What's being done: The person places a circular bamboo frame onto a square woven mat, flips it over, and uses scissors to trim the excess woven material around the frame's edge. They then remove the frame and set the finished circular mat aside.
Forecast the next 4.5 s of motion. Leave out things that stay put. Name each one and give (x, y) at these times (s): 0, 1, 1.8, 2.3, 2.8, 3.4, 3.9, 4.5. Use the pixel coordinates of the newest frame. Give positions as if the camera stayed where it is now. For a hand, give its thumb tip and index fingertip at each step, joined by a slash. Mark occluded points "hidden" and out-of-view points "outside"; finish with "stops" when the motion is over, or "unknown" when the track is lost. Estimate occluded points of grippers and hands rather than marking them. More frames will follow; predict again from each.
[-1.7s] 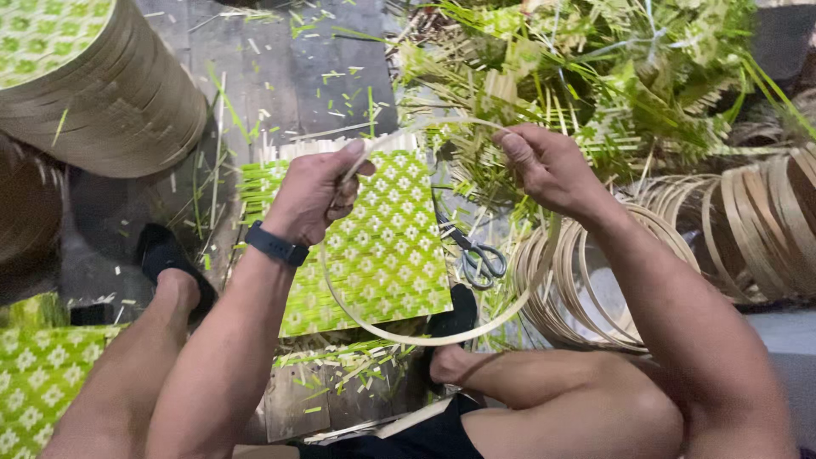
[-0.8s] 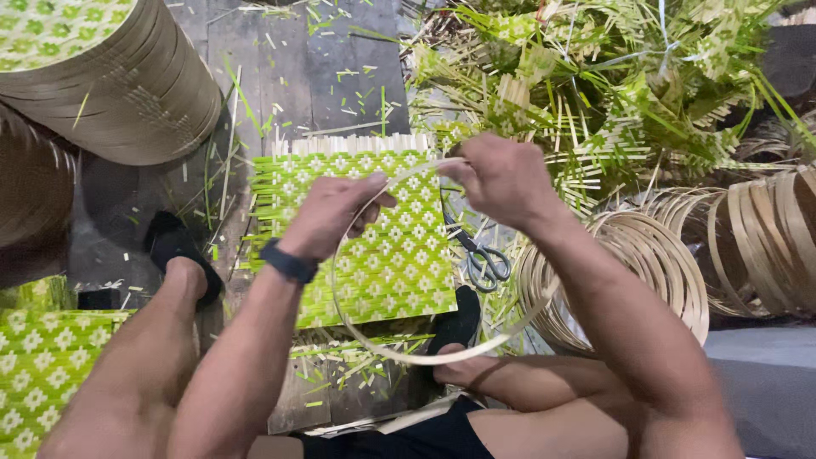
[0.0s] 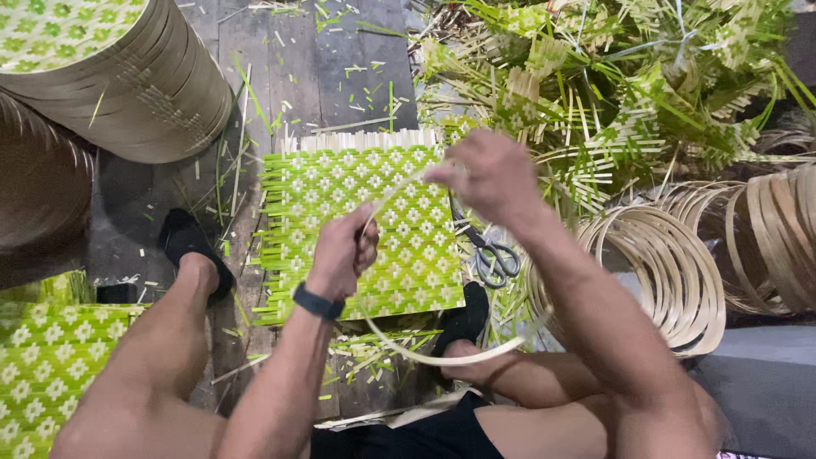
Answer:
thin bamboo hoop: (449, 261) (446, 262) (452, 253) (447, 234) (419, 216) (358, 185) (379, 217) (379, 235)
left hand: (363, 207)/(368, 233) (337, 216)/(345, 240) (370, 199)/(371, 227) (340, 203)/(345, 235) (297, 175)/(309, 203) (250, 186)/(262, 194) (265, 197)/(271, 215) (271, 201)/(275, 220)
right hand: (423, 182)/(450, 164) (445, 166)/(470, 155) (442, 165)/(476, 172) (510, 131)/(518, 173) (561, 134)/(515, 150) (433, 201)/(434, 189) (485, 161)/(480, 185) (472, 170)/(464, 198)

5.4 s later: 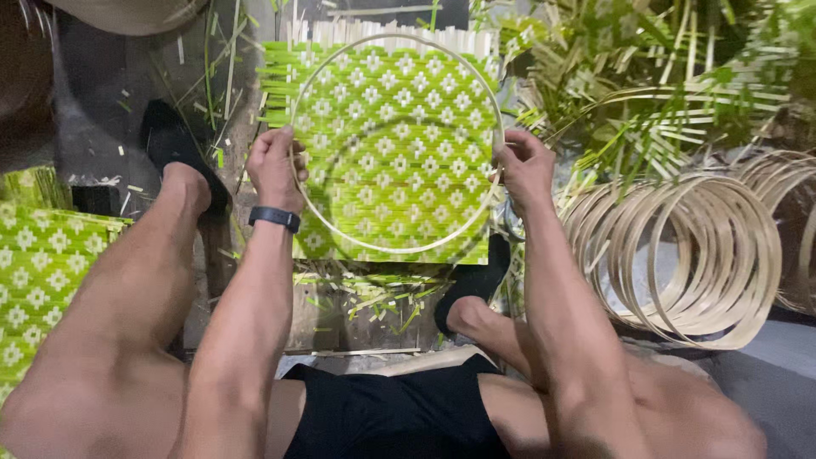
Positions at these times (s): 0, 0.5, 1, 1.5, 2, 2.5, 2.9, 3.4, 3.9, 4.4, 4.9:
thin bamboo hoop: (396, 143) (391, 160) (391, 159) (392, 158) (391, 162) (387, 165) (390, 165) (391, 167) (389, 163) (388, 163) (398, 164)
left hand: (286, 130)/(285, 135) (305, 164)/(304, 146) (308, 164)/(298, 154) (307, 163)/(298, 156) (310, 168)/(301, 160) (307, 168)/(295, 156) (392, 77)/(386, 68) (391, 76)/(387, 69) (386, 76)/(383, 71) (386, 75)/(393, 69) (407, 62)/(396, 78)
right hand: (496, 148)/(499, 140) (474, 161)/(481, 156) (475, 164)/(484, 161) (478, 166)/(484, 161) (475, 166)/(481, 166) (450, 172)/(471, 147) (387, 253)/(369, 196) (398, 246)/(375, 204) (360, 249)/(371, 202) (373, 203)/(380, 179) (422, 81)/(420, 81)

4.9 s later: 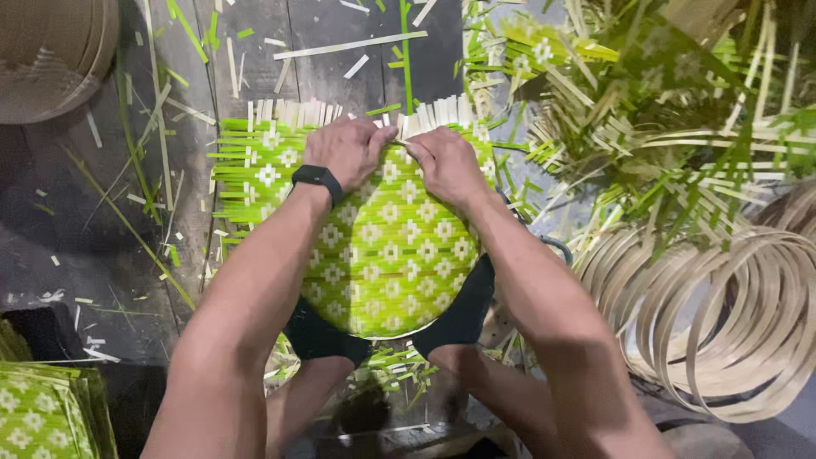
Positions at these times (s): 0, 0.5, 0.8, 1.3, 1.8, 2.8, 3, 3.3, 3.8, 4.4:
thin bamboo hoop: (386, 238) (386, 241) (382, 236) (382, 242) (392, 242) (392, 245) (395, 245) (377, 230) (376, 210) (385, 239)
green and white woven mat: (383, 229) (384, 236) (380, 232) (380, 239) (384, 242) (375, 251) (375, 252) (375, 227) (374, 211) (384, 234)
left hand: (389, 130)/(376, 142) (391, 135)/(368, 146) (393, 135)/(366, 148) (391, 136)/(375, 143) (306, 184)/(298, 174) (280, 200)/(293, 217) (285, 201)/(299, 218) (261, 197)/(261, 198) (253, 214)/(251, 210) (244, 211)/(258, 209)
right hand: (410, 148)/(408, 143) (446, 171)/(439, 159) (447, 167)/(451, 177) (456, 132)/(456, 125) (312, 159)/(352, 145) (285, 184)/(335, 173) (295, 184)/(341, 170) (432, 200)/(445, 175) (573, 321)/(582, 311) (493, 236)/(495, 239)

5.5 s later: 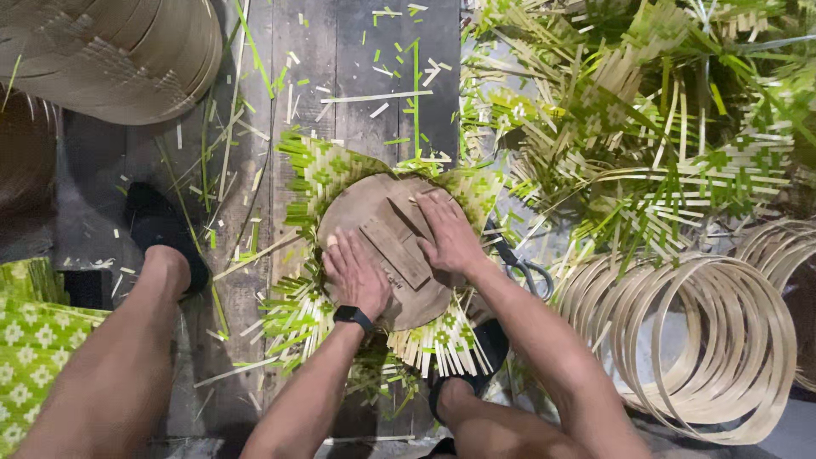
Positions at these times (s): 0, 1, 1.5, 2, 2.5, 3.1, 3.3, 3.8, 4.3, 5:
green and white woven mat: (342, 175) (383, 176) (386, 168) (464, 182) (468, 182) (468, 198) (467, 196) (412, 168) (414, 168) (429, 170)
round wooden disc with cleats: (389, 251) (394, 274) (396, 266) (389, 246) (390, 247) (391, 253) (391, 254) (396, 257) stops
grey-handled scissors: (516, 265) (516, 265) (521, 259) (529, 304) (486, 280) (489, 267) (471, 244) (474, 238) (478, 234) (489, 243)
left hand: (383, 266)/(351, 230) (369, 263)/(354, 220) (456, 273)/(417, 223) (441, 276)/(414, 224) (436, 281)/(419, 225) (433, 292)/(424, 237) (433, 292)/(422, 237) (422, 308)/(429, 249) (414, 314)/(432, 257) (391, 326)/(417, 274)
right hand: (419, 241)/(420, 194) (422, 270)/(432, 226) (524, 281)/(540, 271) (511, 315)/(526, 322) (488, 285)/(499, 289) (492, 273)/(506, 274) (470, 249)/(498, 243) (478, 252)/(505, 251) (473, 243)/(504, 232) (503, 256)/(514, 253)

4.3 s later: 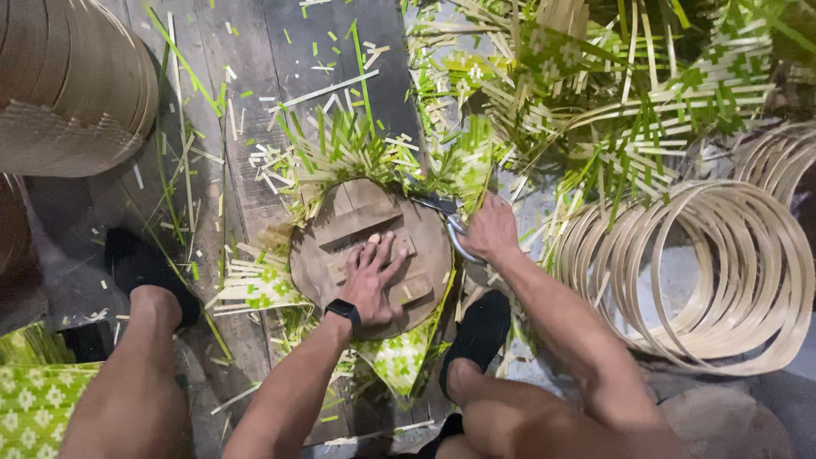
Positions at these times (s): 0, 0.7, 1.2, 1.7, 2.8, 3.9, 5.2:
green and white woven mat: (370, 162) (387, 161) (381, 174) (360, 183) (335, 185) (259, 247) (299, 200)
round wooden disc with cleats: (371, 258) (367, 262) (366, 271) (362, 276) (360, 279) (358, 281) (353, 284)
grey-handled scissors: (453, 215) (467, 223) (443, 225) (444, 229) (467, 256) (461, 247) (423, 227)
frayed woven offcut strip: hidden (456, 175) (456, 175) (456, 175) (468, 203) (501, 190) (524, 237)
left hand: (398, 310)/(405, 250) (377, 326)/(394, 269) (394, 224)/(324, 231) (410, 246)/(336, 226) (420, 273)/(356, 228) (406, 320)/(392, 246) (365, 251)/(336, 234)
right hand: (448, 226)/(478, 209) (482, 233)/(495, 228) (452, 236)/(470, 226) (454, 238)/(467, 227) (463, 233)/(469, 222) (449, 227)/(461, 209) (441, 241)/(451, 227)

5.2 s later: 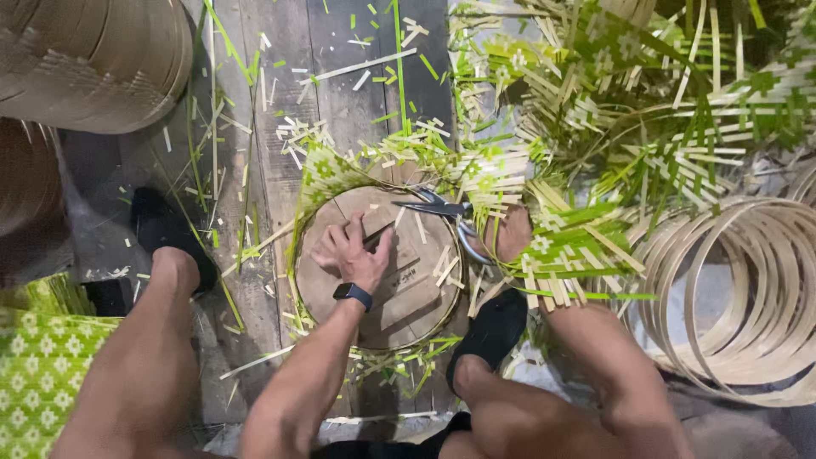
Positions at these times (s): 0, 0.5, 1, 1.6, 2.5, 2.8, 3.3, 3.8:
green and white woven mat: (329, 176) (358, 158) (392, 159) (434, 169) hidden hidden hidden hidden
grey-handled scissors: (453, 215) (469, 220) (473, 218) (470, 220) (467, 220) (436, 205) (442, 210) (469, 219)
frayed woven offcut strip: (561, 236) (562, 256) (543, 264) (523, 257) (514, 218) (481, 191) (436, 148) (436, 148)
left hand: (391, 235)/(363, 214) (404, 233)/(382, 210) (422, 243)/(403, 222) (432, 258)/(418, 233) (437, 267)/(425, 258) (426, 252)/(374, 214) (430, 272)/(387, 216) (428, 286)/(401, 223)
right hand: (469, 231)/(482, 218) (484, 239)/(497, 229) (485, 229)/(499, 221) (478, 222)/(493, 208) (491, 216)/(494, 208) (469, 223)/(471, 207) (459, 222)/(473, 197) (476, 225)/(489, 218)

